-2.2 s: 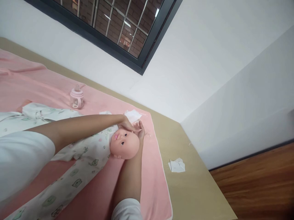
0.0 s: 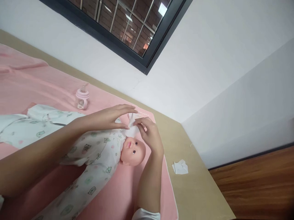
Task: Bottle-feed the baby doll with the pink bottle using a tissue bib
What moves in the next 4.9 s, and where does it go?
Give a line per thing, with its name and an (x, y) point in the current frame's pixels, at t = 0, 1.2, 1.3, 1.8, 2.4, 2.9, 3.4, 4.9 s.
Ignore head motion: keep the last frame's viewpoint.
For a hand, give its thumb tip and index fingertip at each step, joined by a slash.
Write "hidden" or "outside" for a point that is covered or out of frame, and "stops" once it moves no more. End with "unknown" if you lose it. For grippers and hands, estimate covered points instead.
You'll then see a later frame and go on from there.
white tissue: (132, 128) (121, 138) (121, 143) (122, 153) (121, 148) (122, 145) (124, 143) hidden
left hand: (129, 127)/(136, 113) (130, 137)/(123, 136) (128, 140)/(123, 140) (125, 145)/(123, 147) (124, 142)/(122, 144) (124, 138)/(123, 140) (125, 136)/(123, 142) unknown
right hand: (140, 124)/(133, 126) (148, 119)/(150, 111) (149, 119)/(150, 113) (146, 124)/(145, 122) (140, 131)/(138, 130) stops

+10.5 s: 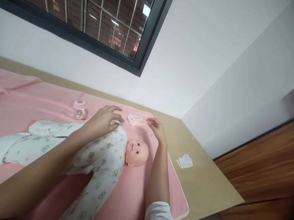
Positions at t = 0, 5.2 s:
white tissue: (117, 123) (133, 118)
pink baby bottle with handles: (80, 109) (102, 124)
left hand: (116, 123)/(120, 124) (114, 124)/(116, 112)
right hand: (147, 123)/(146, 119) (152, 119)/(156, 117)

